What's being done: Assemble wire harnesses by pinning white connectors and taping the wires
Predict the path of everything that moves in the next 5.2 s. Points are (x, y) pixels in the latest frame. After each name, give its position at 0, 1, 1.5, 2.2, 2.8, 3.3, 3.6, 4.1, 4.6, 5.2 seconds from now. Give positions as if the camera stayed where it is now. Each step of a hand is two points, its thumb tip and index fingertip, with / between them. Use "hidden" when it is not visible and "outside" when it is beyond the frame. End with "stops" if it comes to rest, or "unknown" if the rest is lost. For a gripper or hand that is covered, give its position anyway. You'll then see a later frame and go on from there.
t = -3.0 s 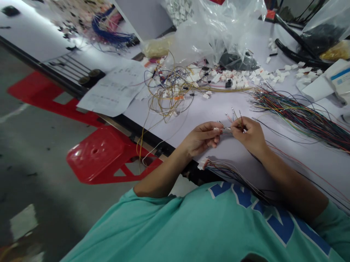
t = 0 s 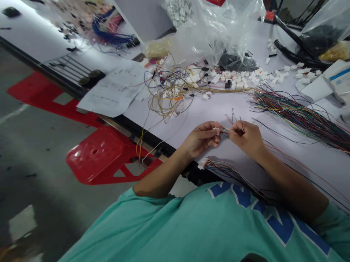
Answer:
white connector: (217, 131) (219, 133) (217, 131) (216, 131) (217, 132) (219, 133) (219, 135) (219, 135) (204, 142) (200, 152)
bunch of coloured wires: (235, 132) (232, 136) (238, 138) (236, 134) (233, 137) (231, 139) (231, 140) (232, 136) (234, 152) (229, 155)
left hand: (219, 133)/(219, 129) (223, 136)/(222, 132) (221, 133)/(220, 129) (219, 133)/(219, 129) (220, 134)/(221, 129) (221, 134)/(222, 131) (222, 137)/(222, 134) (223, 137)/(223, 134) (208, 146)/(208, 142) (223, 133)/(227, 130)
right hand: (230, 133)/(232, 137) (225, 136)/(230, 141) (227, 127)/(227, 123) (232, 132)/(233, 135) (234, 131)/(231, 139) (230, 132)/(228, 141) (227, 135)/(227, 144) (227, 137)/(228, 141) (247, 124)/(244, 123) (250, 132)/(245, 131)

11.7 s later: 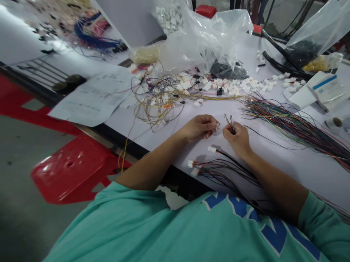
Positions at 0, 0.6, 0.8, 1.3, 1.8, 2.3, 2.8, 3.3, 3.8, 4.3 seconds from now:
white connector: (217, 126) (219, 129) (219, 129) (215, 133) (214, 133) (215, 129) (217, 131) (218, 132) (218, 133) (212, 131)

